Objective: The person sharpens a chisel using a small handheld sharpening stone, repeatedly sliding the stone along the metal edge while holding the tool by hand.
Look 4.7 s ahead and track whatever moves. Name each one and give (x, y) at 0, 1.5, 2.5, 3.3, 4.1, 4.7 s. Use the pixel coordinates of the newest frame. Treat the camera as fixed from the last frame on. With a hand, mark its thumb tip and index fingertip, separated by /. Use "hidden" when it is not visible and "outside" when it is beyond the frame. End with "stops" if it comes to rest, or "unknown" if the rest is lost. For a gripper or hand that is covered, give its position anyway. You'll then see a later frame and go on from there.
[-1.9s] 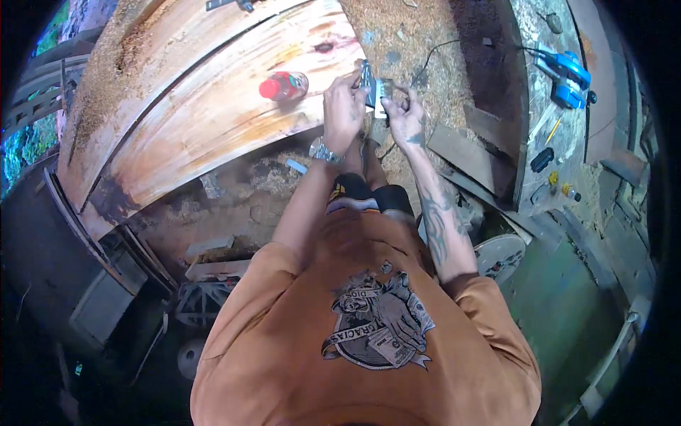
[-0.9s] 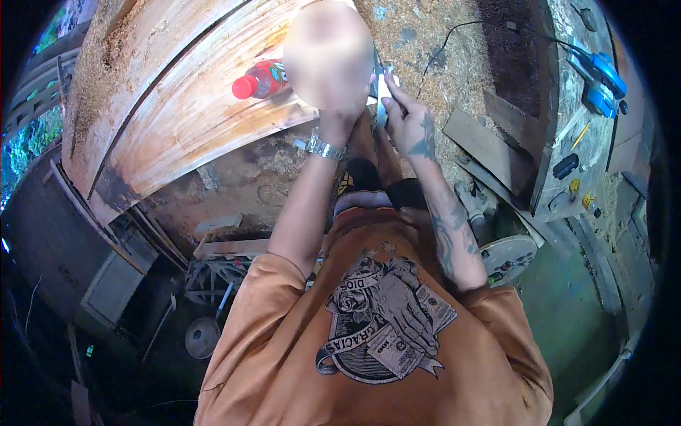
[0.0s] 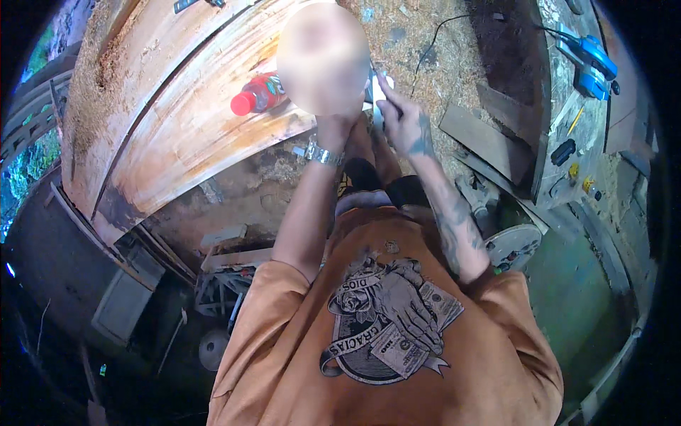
small flat sharpening stone: (381, 98) (378, 91) (381, 85) (381, 101) (379, 78) (385, 96)
right hand: (384, 99)/(380, 77) (381, 74)/(389, 79) (377, 81)/(391, 92) (376, 94)/(386, 104) (374, 81)/(388, 89) (381, 84)/(391, 93)

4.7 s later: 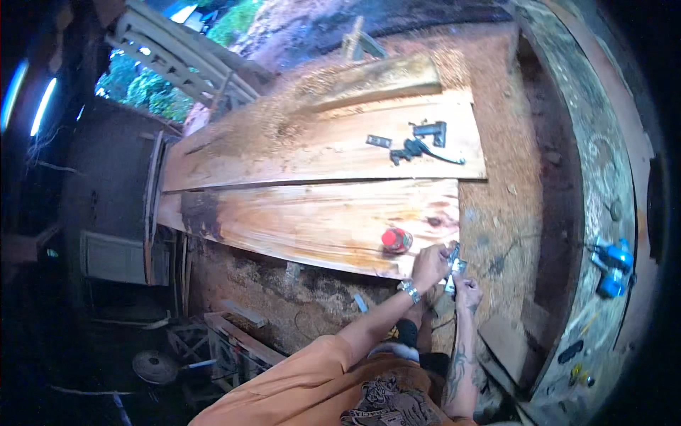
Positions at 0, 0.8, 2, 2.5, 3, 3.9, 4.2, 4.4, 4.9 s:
small flat sharpening stone: (452, 281) (455, 260) (452, 274) (455, 268) (457, 263) (452, 274) (458, 260) (452, 272) (459, 259)
right hand: (454, 271)/(457, 280) (451, 262)/(458, 276) (447, 270)/(453, 282) (450, 264)/(456, 277) (454, 260)/(463, 266) (453, 279)/(454, 264) (459, 265)/(461, 250) (454, 275)/(456, 261) (459, 267)/(461, 251)

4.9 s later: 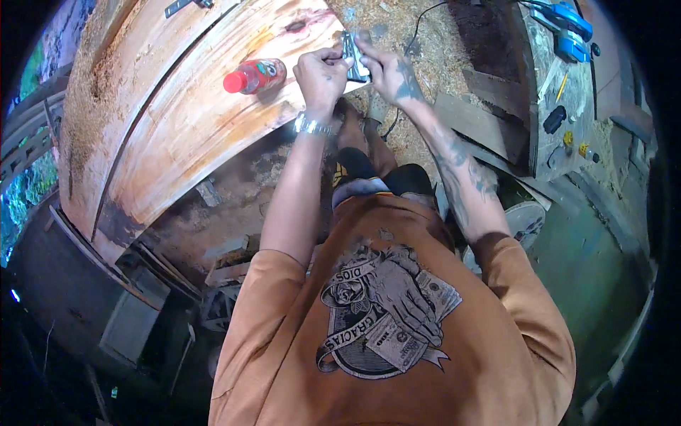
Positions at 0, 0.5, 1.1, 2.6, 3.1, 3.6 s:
small flat sharpening stone: (362, 53) (365, 79) (363, 76) (363, 67) (360, 55) (361, 46)
right hand: (368, 62)/(358, 44) (369, 82)/(358, 63) (369, 84)/(359, 64) (369, 70)/(358, 55) (369, 54)/(355, 35) (366, 43)/(352, 26)

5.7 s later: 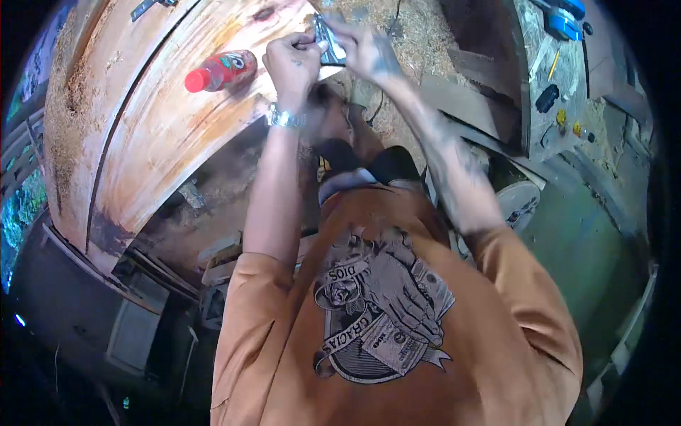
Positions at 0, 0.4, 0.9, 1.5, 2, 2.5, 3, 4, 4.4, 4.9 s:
small flat sharpening stone: (336, 40) (351, 65) (349, 65) (340, 29) (343, 60) (349, 68) (353, 65) (346, 64) (366, 109) (490, 108)
left hand: (318, 42)/(309, 39) (321, 42)/(311, 38) (322, 42)/(313, 38) (326, 43)/(313, 38) (324, 44)/(314, 40) (322, 43)/(314, 39) (326, 41)/(315, 35) (320, 47)/(313, 43) (314, 39)/(311, 37) (392, 54)/(377, 17)
right hand: (347, 56)/(337, 38) (352, 59)/(334, 40) (350, 57)/(337, 40) (348, 40)/(332, 21) (350, 54)/(335, 36) (353, 63)/(342, 44) (354, 60)/(340, 41) (350, 61)/(336, 42) (372, 106)/(361, 90) (502, 99)/(487, 72)

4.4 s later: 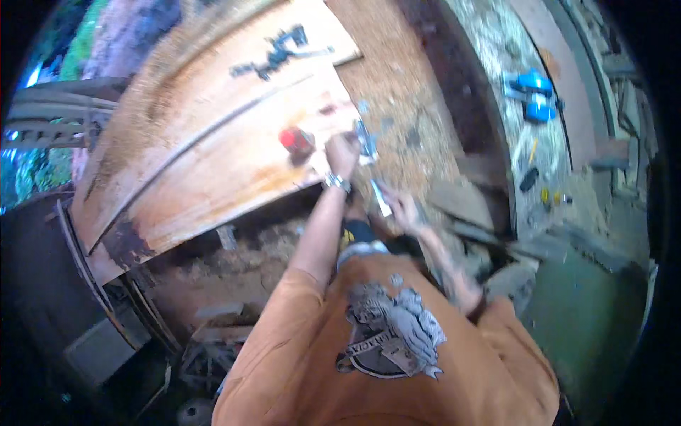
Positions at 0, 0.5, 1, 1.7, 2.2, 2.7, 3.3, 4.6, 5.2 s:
small flat sharpening stone: (381, 197) (467, 188) (369, 154) (146, 255) (141, 252) (168, 221) (238, 177) (386, 155) (376, 155)
plastic bottle with red cap: (297, 142) (297, 142) (297, 142) (297, 142) (297, 142) (297, 142) (297, 142) (297, 142) (335, 160)
left hand: (351, 141)/(349, 139) (401, 154)/(393, 128) (343, 159)/(342, 160) (147, 256)/(135, 270) (146, 244)/(135, 252) (169, 222)/(158, 226) (236, 187)/(220, 186) (299, 174)/(267, 140) (335, 172)/(333, 148)
right hand: (386, 195)/(379, 183) (474, 178)/(464, 162) (421, 142)/(375, 138) (108, 188)/(141, 219) (127, 208)/(142, 231) (151, 200)/(167, 201) (219, 180)/(230, 142) (391, 141)/(391, 142) (378, 150)/(374, 154)

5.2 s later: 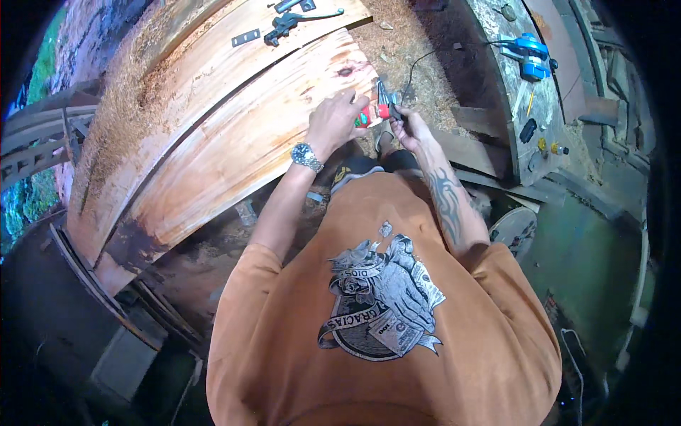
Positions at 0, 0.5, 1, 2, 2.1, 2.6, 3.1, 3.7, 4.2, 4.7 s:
small flat sharpening stone: (395, 109) (387, 107) (387, 109) (402, 106) (401, 106) (402, 105) (404, 110) (402, 103) (402, 106) (396, 89)
plastic bottle with red cap: (366, 115) (366, 114) (367, 113) (329, 109) stops
left hand: (364, 127)/(362, 103) (365, 123)/(363, 103) (362, 124)/(362, 102) (388, 124)/(382, 112) (386, 110)/(378, 98) (383, 105)/(377, 104) stops
right hand: (396, 104)/(392, 108) (390, 102)/(384, 105) (390, 102)/(385, 109) (395, 94)/(400, 100) (395, 92)/(399, 99) (394, 87)/(399, 96) (397, 93)/(404, 103) (394, 87)/(400, 97) (394, 87)/(401, 97) (391, 77)/(400, 90)

